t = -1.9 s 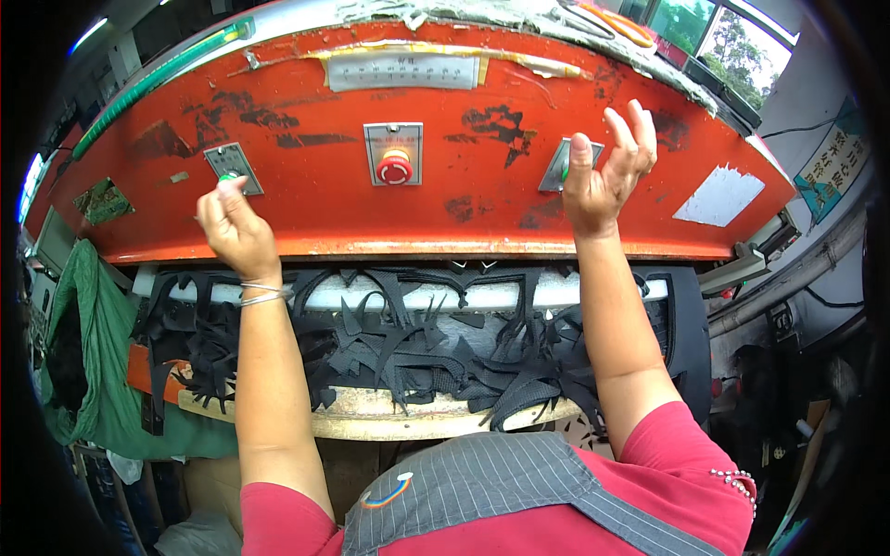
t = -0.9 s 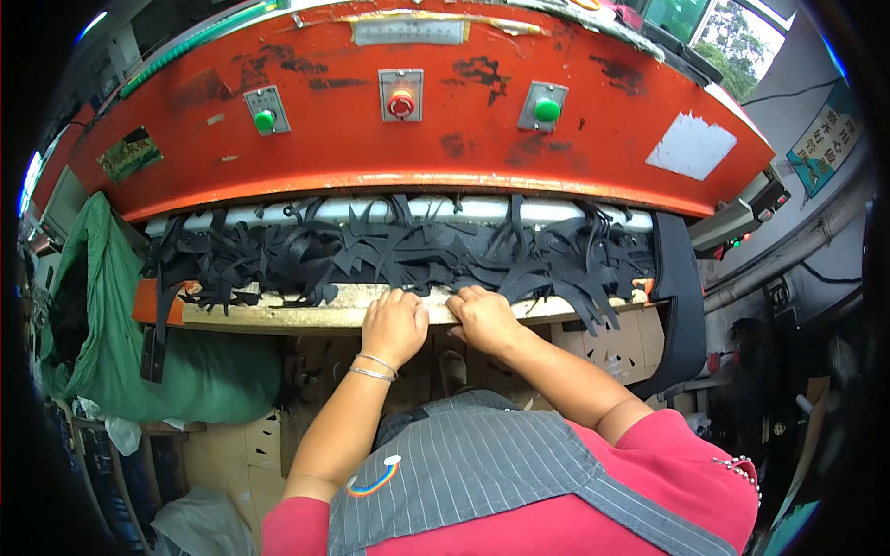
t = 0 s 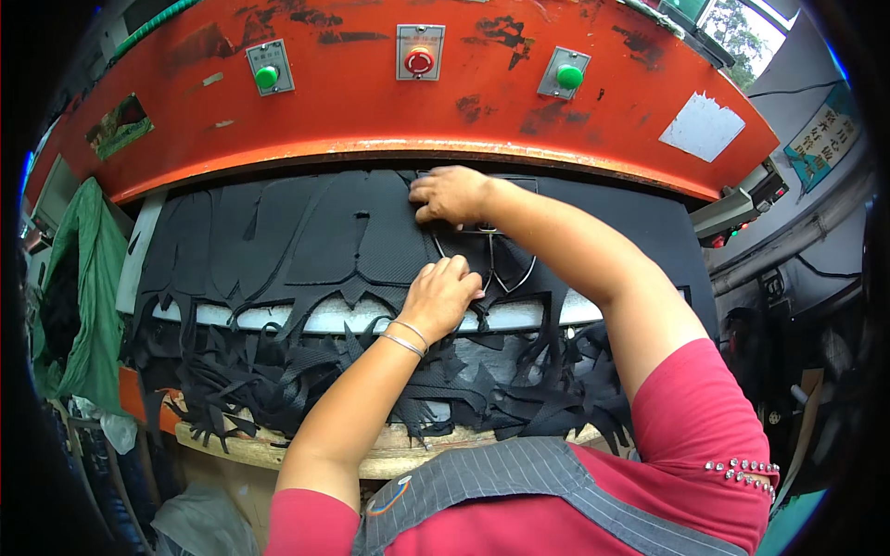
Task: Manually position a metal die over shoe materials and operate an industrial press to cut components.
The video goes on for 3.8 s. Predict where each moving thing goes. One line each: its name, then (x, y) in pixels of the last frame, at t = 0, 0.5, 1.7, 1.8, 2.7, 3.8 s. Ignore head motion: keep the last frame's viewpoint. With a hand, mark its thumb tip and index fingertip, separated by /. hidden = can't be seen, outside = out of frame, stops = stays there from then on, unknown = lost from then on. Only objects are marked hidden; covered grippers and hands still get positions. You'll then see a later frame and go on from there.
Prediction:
metal cutting die: (487, 234) (490, 236) (632, 238) (626, 236) (606, 234) hidden
left hand: (477, 293)/(471, 288) (487, 258)/(465, 243) (558, 277)/(555, 257) (556, 279)/(553, 258) (559, 273)/(545, 257) (291, 148)/(241, 146)
right hand: (447, 222)/(419, 218) (453, 204)/(436, 199) (634, 233)/(637, 237) (631, 230)/(633, 233) (627, 287)/(638, 238) (639, 220)/(655, 170)

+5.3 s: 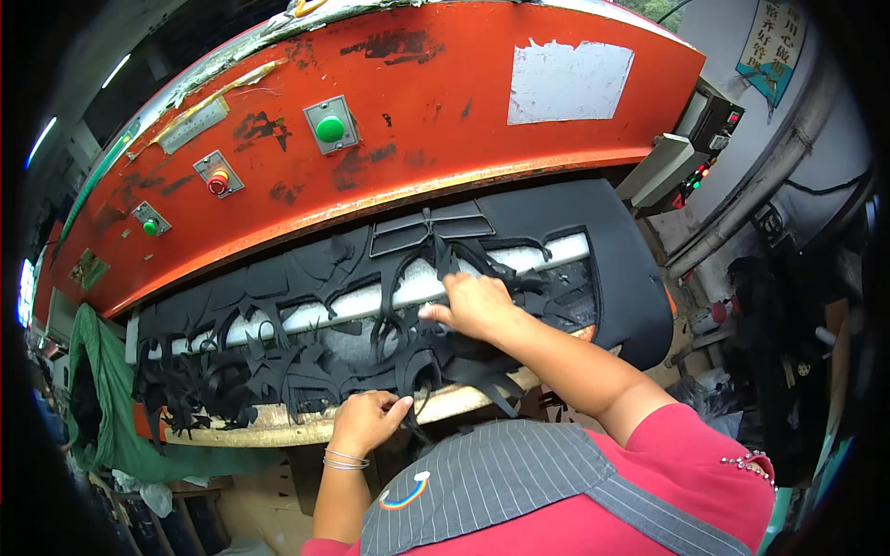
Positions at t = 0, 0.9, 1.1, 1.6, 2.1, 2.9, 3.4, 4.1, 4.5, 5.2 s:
metal cutting die: (430, 227) (434, 256) (419, 257) (412, 256) (416, 257) (549, 238) (537, 231) (549, 232) (535, 237) hidden
sliding press table with wooden edge: (382, 331) (370, 371) (370, 371) (370, 371) (370, 371) (370, 371) (370, 371) (370, 371) (379, 364) (418, 396)
layered black fabric sheet: (355, 271) (361, 280) (361, 280) (361, 280) (361, 280) (361, 280) (361, 280) (361, 280) (370, 286) (417, 268)
left hand: (405, 396)/(394, 399) (404, 306)/(399, 302) (398, 307)/(391, 304) (387, 293)/(383, 293) (422, 300)/(396, 269) (528, 286)/(512, 263) (526, 288)/(506, 261) (528, 288)/(507, 258) (515, 290)/(490, 258) (137, 337)/(123, 330)
right hand: (426, 320)/(454, 297) (428, 247)/(430, 232) (424, 286)/(422, 272) (408, 252)/(384, 244) (405, 239)/(399, 233) (584, 226)/(586, 235) (575, 220)/(574, 231) (566, 284)/(577, 256) (558, 287)/(562, 248) (310, 298)/(321, 285)

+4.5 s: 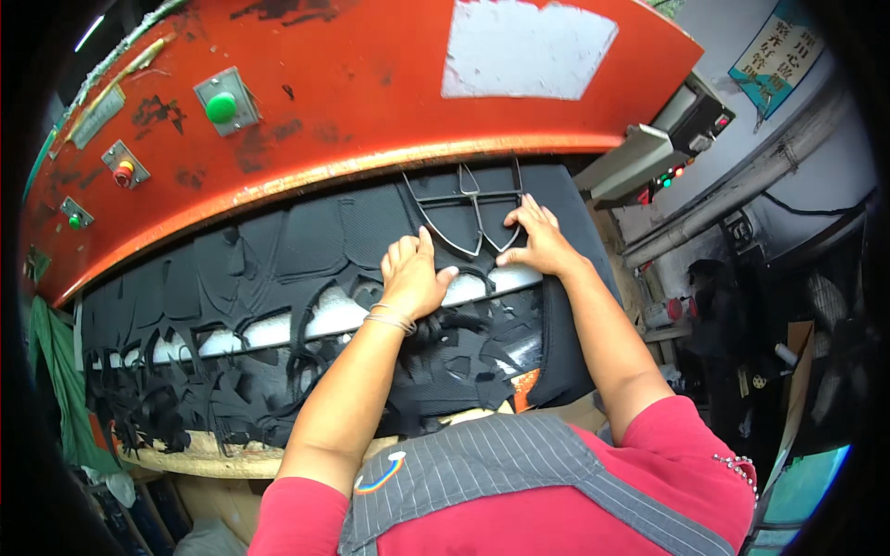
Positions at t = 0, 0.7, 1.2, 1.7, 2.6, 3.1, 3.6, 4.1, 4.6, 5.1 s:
metal cutting die: (470, 203) hidden hidden hidden (460, 199) (454, 192) (447, 195) (464, 164) (606, 149) (576, 295)
sliding press table with wooden edge: (299, 354) (276, 414) (335, 379) (360, 348) (336, 327) stops
layered black fabric sheet: (292, 264) (307, 238) stops
left hand: (446, 273)/(415, 231) (57, 317)/(49, 310) (350, 445)/(351, 432) (390, 427)/(381, 423) (450, 264)/(444, 257) (449, 270)/(444, 261) (446, 263)/(443, 256) (465, 200)/(452, 164) (469, 213)/(473, 206) (471, 224)/(504, 225)
right hand: (503, 272)/(511, 223) (140, 269)/(144, 251) (408, 442)/(423, 402) (428, 437)/(432, 401) (426, 195)/(424, 175) (481, 232)/(468, 223) (422, 198)/(440, 168) (447, 186)/(449, 183) (616, 181)/(608, 178) (583, 328)/(582, 321)

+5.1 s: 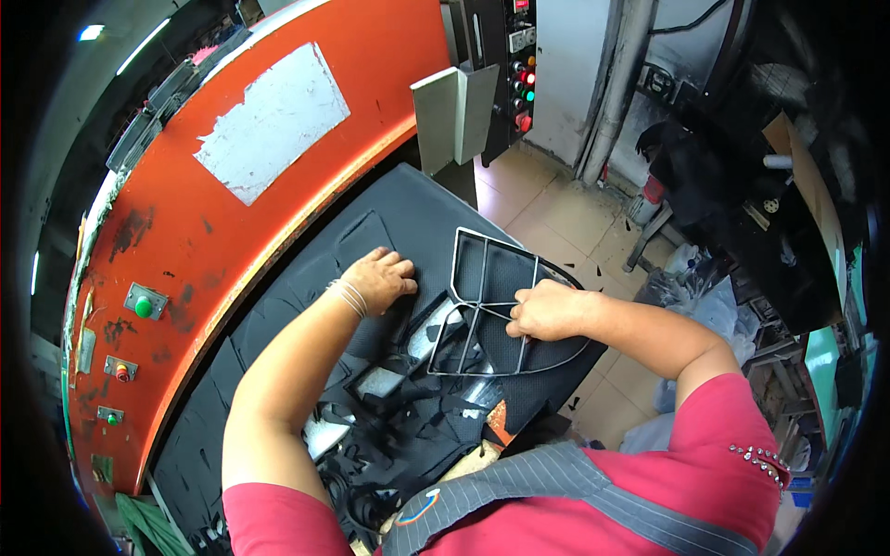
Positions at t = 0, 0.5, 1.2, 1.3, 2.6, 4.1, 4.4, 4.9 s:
metal cutting die: (512, 306) (508, 309) (360, 470) (357, 472) (376, 471) stops
stack of black cut fabric pieces: (375, 271) (316, 327) (225, 550) (225, 555) (268, 376) (191, 466) (222, 417) (187, 510)
left hand: (383, 310)/(411, 291) (322, 358)/(332, 349) outside outside (220, 370)/(215, 333) (207, 468)/(210, 462) (236, 437)/(247, 428) (189, 528)/(170, 525)
right hand: (528, 339)/(525, 332) (527, 344)/(527, 336) (402, 477)/(395, 477) (399, 480)/(388, 481) (273, 363)/(249, 335) (223, 380)/(239, 395) (242, 376)/(249, 381) (254, 394)/(259, 377)

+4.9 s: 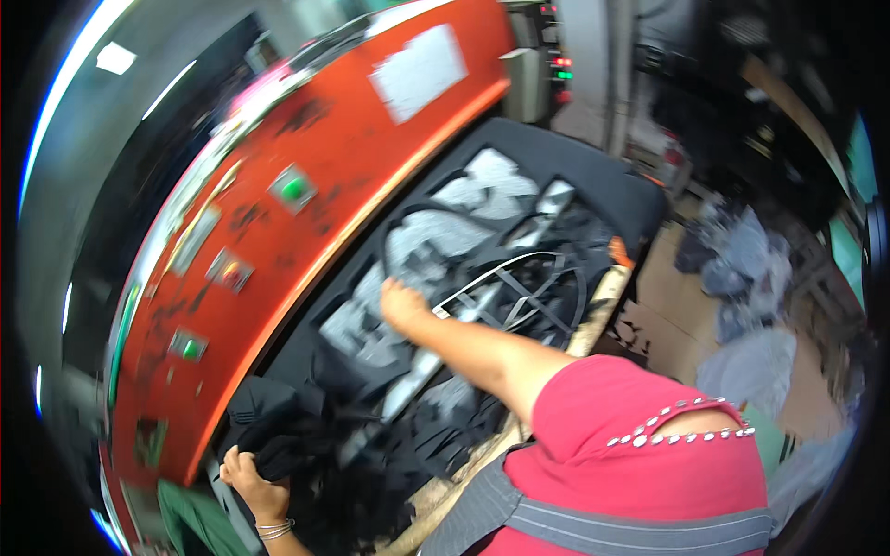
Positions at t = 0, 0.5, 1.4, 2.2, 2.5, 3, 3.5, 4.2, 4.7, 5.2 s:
stack of black cut fabric pieces: (285, 431) (294, 552) (332, 440) (296, 555) outside outside outside outside outside outside
left hand: (280, 460)/(252, 455) outside (296, 451)/(282, 413) outside/(260, 545) outside outside outside outside outside outside
right hand: (391, 292)/(396, 275) (323, 357)/(340, 342) (344, 396)/(312, 380) (270, 511)/(277, 480) (288, 428)/(308, 413) (304, 433)/(316, 413) (297, 447)/(298, 417) (260, 527)/(260, 515) (277, 463)/(280, 438) (286, 465)/(285, 443)

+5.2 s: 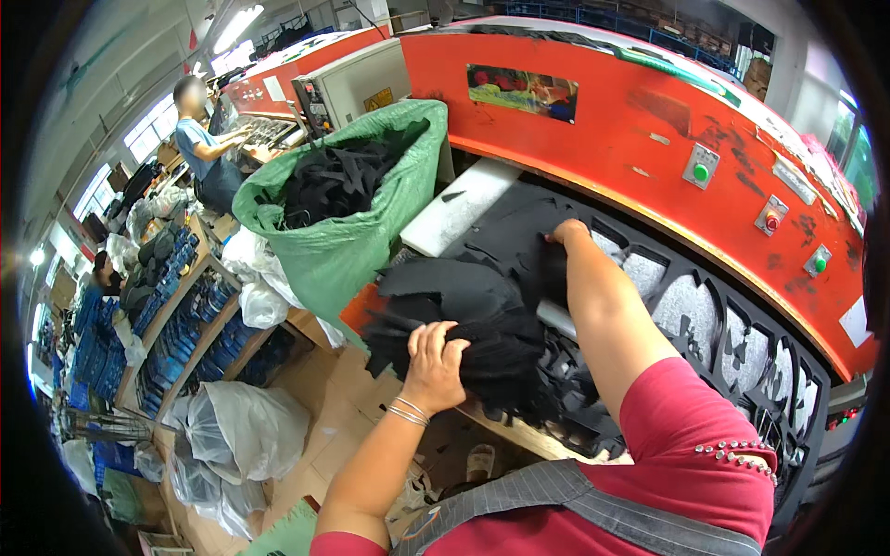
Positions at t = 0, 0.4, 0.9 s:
stack of black cut fabric pieces: (452, 322) (464, 337) (477, 367)
left hand: (455, 364)/(460, 341) (459, 378)/(469, 354) (500, 398)/(495, 393)
right hand: (541, 241)/(559, 234) (481, 272)/(476, 249) (513, 332)/(486, 316)

